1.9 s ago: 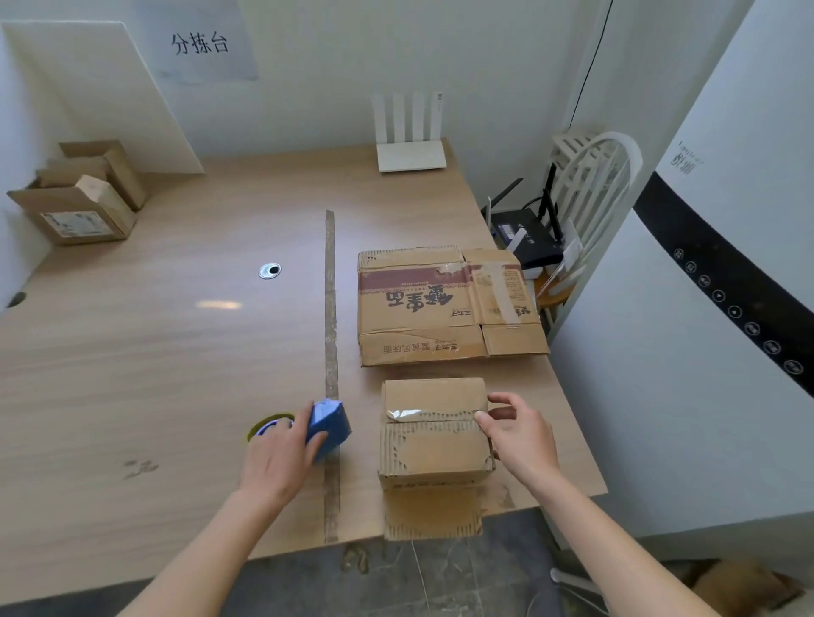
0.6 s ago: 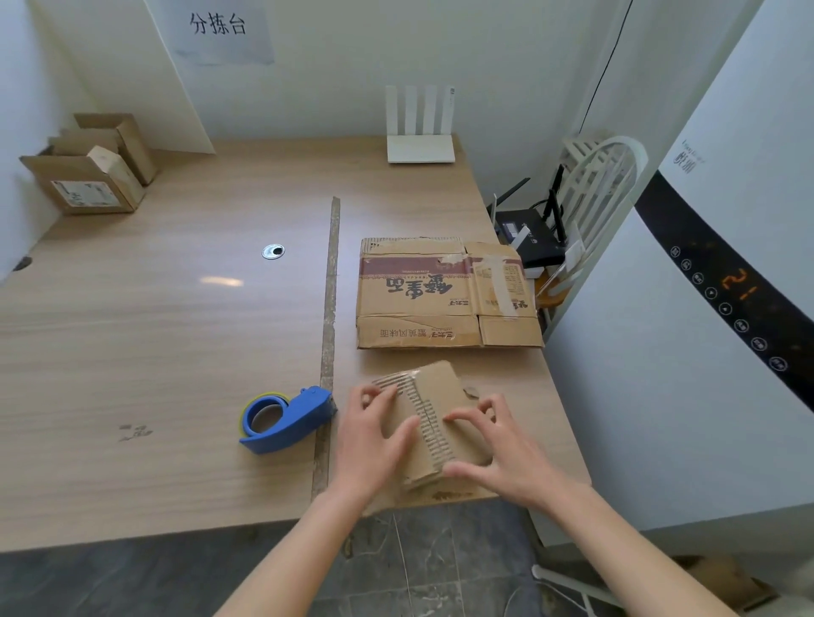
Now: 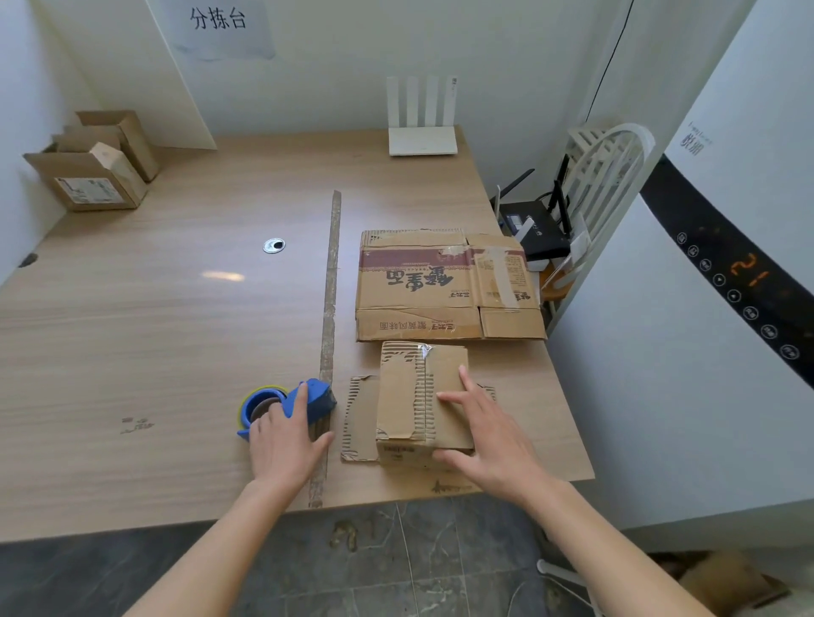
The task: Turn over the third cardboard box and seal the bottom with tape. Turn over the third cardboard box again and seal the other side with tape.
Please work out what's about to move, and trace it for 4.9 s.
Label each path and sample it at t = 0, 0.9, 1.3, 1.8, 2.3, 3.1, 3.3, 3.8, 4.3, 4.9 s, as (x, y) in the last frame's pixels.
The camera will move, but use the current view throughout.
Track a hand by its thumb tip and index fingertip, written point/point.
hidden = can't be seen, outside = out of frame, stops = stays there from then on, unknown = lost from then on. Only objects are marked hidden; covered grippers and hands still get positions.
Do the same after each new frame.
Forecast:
blue tape dispenser: (287, 407) (326, 384) (345, 408) (319, 412) (339, 420) (336, 429) (336, 430) (284, 435) (319, 424) (258, 441)
small brown cardboard box: (424, 405) (423, 409) (423, 409) (423, 409) (423, 409) (423, 409) (423, 409) (409, 397) (414, 394) (409, 422)
left hand: (331, 425)/(298, 382) (340, 396)/(345, 344) (368, 406)/(367, 356) (354, 409)/(342, 373) (368, 418)/(362, 379) (363, 424)/(358, 381) (363, 424)/(358, 382) (323, 430)/(302, 402) (338, 420)/(317, 400) (349, 414)/(337, 369)
right hand: (431, 453)/(439, 391) (379, 373)/(367, 361) (399, 383)/(396, 387) (485, 423)/(482, 428) (502, 437)/(495, 438) (468, 448)/(496, 431) (451, 405)/(499, 381) (390, 417)/(464, 366) (395, 416)/(469, 368) (402, 476)/(443, 375)

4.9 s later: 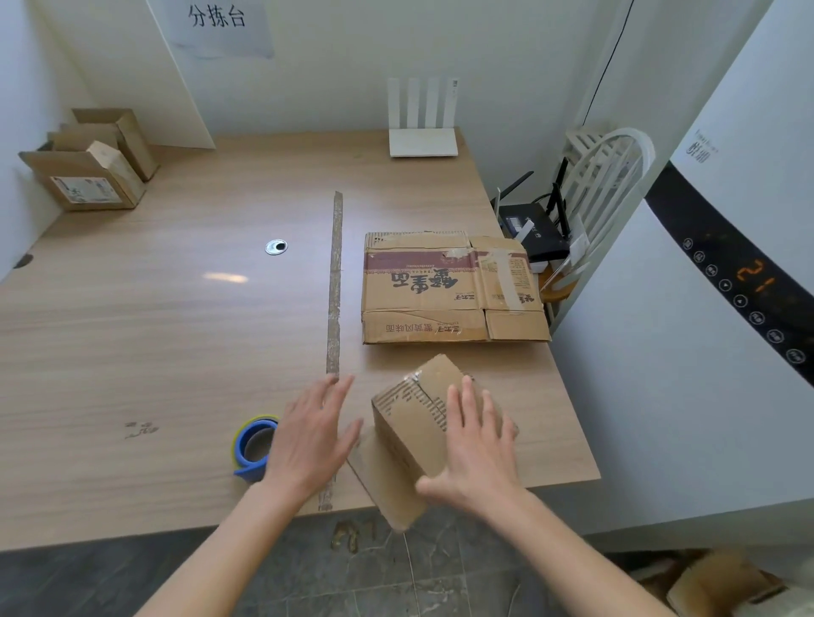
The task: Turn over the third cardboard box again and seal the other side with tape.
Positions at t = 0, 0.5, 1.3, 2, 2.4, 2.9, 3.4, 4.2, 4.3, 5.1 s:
blue tape dispenser: (262, 448) (262, 448) (280, 442) (325, 411) (318, 421) (313, 454) (332, 450) (345, 445) (347, 444) (320, 446)
small brown cardboard box: (424, 426) (451, 428) (423, 405) (422, 410) (422, 410) (422, 410) (422, 410) (422, 410) (422, 410) (417, 401)
left hand: (361, 418)/(349, 373) (445, 451)/(420, 387) (349, 427)/(314, 394) (338, 418)/(330, 372) (338, 421)/(336, 368) (351, 433)/(351, 381) (368, 435)/(368, 388) (377, 427)/(369, 397) (377, 427)/(370, 397) (366, 428)/(332, 420)
right hand: (416, 479)/(455, 378) (488, 431)/(488, 389) (449, 397)/(448, 359) (369, 376)/(368, 344) (359, 379)/(348, 344) (437, 406)/(434, 398) (493, 432)/(492, 428) (479, 431)/(513, 402) (470, 403)/(515, 368) (404, 421)/(469, 373)

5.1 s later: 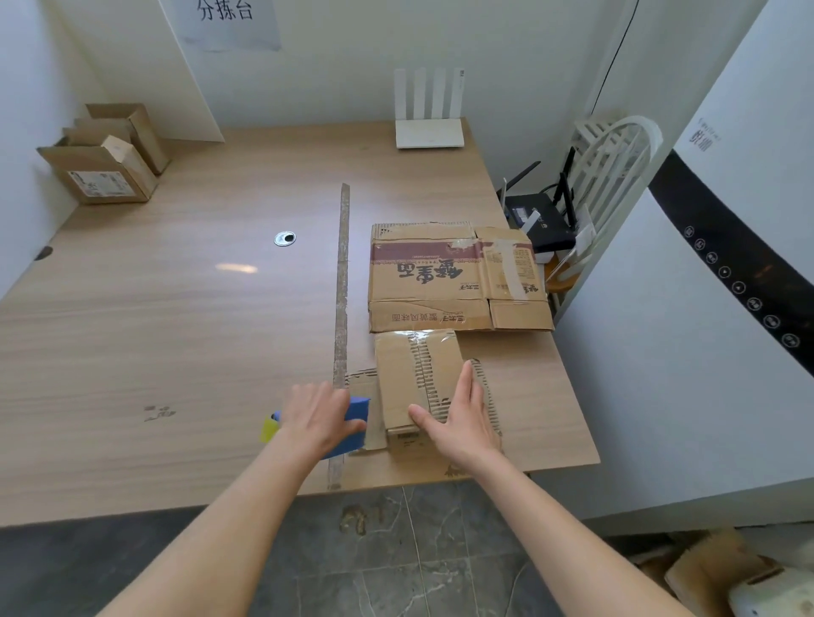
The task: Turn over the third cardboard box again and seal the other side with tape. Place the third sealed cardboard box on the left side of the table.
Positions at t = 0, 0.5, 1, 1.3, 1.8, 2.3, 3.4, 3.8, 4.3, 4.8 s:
blue tape dispenser: (328, 426) (288, 418) stops
small brown cardboard box: (421, 385) (421, 387) (423, 384) (427, 386) (465, 323) (434, 75) outside (54, 192) (99, 211) (113, 214)
left hand: (371, 411)/(340, 403) (304, 436)/(288, 393) (389, 380)/(377, 369) (425, 380)/(396, 355) (418, 286)/(433, 296) outside outside outside (8, 161)/outside outside/(10, 152)
right hand: (408, 404)/(472, 360) (387, 418)/(475, 362) (438, 385)/(475, 362) (438, 400)/(463, 362) (499, 304)/(536, 311) (590, 88)/outside outside (1, 193)/(4, 122) (69, 207)/(64, 161) (64, 166)/(92, 153)

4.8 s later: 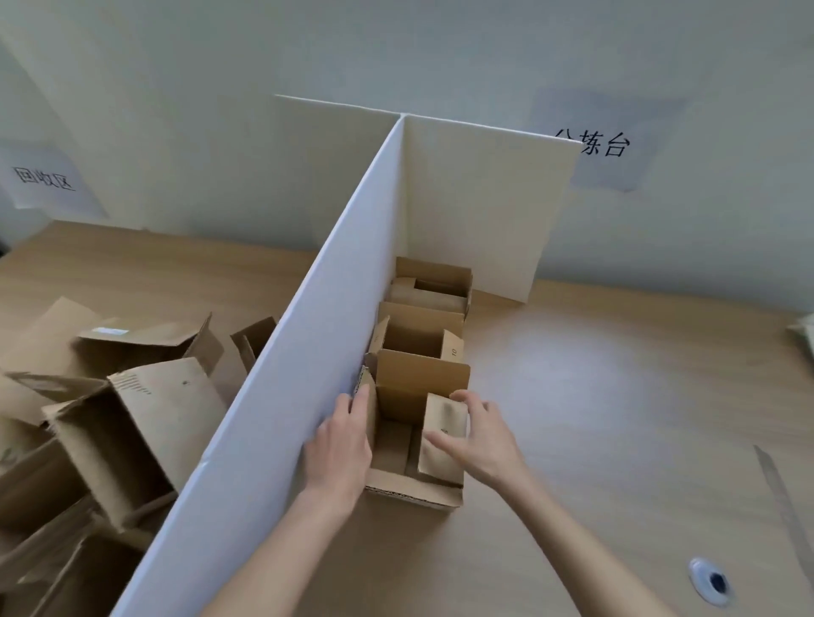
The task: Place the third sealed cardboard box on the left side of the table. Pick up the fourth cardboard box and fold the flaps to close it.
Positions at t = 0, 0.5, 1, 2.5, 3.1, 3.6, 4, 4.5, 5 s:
small brown cardboard box: (413, 430) (404, 428) (408, 422) (391, 408) stops
left hand: (350, 433)/(360, 393) (370, 437)/(360, 396) (388, 432)/(388, 380) outside unknown
right hand: (430, 431)/(452, 394) (482, 424)/(481, 388) (449, 448)/(477, 421) outside unknown

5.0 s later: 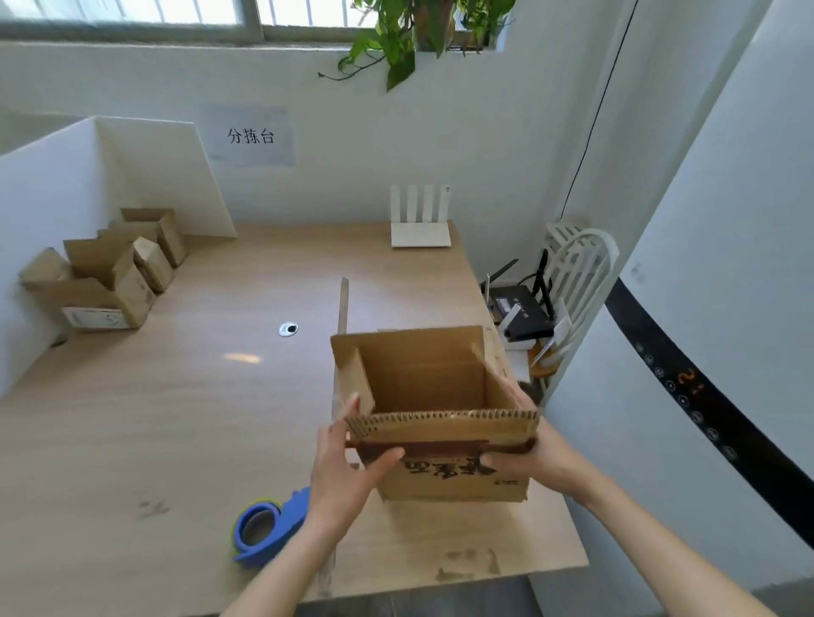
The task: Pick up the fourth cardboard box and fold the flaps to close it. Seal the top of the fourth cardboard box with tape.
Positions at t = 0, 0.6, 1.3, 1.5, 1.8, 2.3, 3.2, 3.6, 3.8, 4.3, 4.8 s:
blue tape dispenser: (271, 529) (271, 529) (271, 529) (271, 529) (271, 529) (293, 516) (452, 396) (459, 398) (465, 403) (470, 407) (473, 407)
printed cardboard box with maroon stripe: (435, 415) (444, 433) (441, 443) (438, 439) (433, 444) (430, 447) (453, 443) stops
left hand: (402, 453)/(360, 395) (394, 427)/(354, 394) (415, 439)/(401, 397) (416, 426)/(401, 391) (323, 434)/(310, 424) (300, 512)/(283, 484) (486, 377)/(463, 370) (487, 381)/(469, 365) (495, 390)/(474, 371) (503, 395)/(482, 374) (509, 397)/(481, 371)
right hand: (478, 465)/(494, 379) (489, 433)/(538, 379) (479, 421)/(478, 382) (473, 412)/(475, 374) (473, 415)/(474, 379) (473, 418)/(473, 382) (505, 410)/(481, 408) (505, 396)/(506, 398) (524, 396)/(523, 398) (524, 405)/(523, 408) (530, 399)/(531, 398)

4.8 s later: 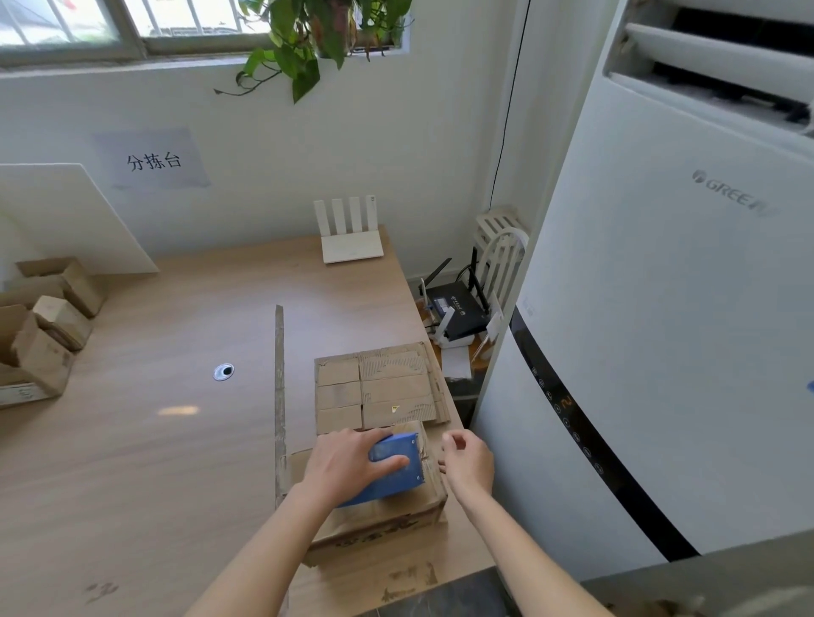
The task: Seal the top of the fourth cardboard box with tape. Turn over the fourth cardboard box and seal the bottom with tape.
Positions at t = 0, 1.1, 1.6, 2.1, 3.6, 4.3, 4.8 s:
blue tape dispenser: (380, 468) (220, 518) (137, 536) (147, 544) (113, 529) (188, 529) (224, 544)
printed cardboard box with maroon stripe: (371, 497) (359, 493) (363, 494) (335, 500) (325, 522) (340, 499) (316, 507)
left hand: (410, 457)/(393, 421) (284, 485)/(271, 481) (225, 508)/(212, 507) (233, 519)/(216, 520) (191, 502)/(177, 494) (246, 499)/(234, 482) (268, 512)/(254, 496)
right hand: (442, 437)/(443, 435) (419, 448)/(423, 452) (423, 455)/(426, 460) (390, 459)/(395, 432) (258, 572)/(243, 519) (342, 563)/(365, 475) (316, 556)/(341, 488)

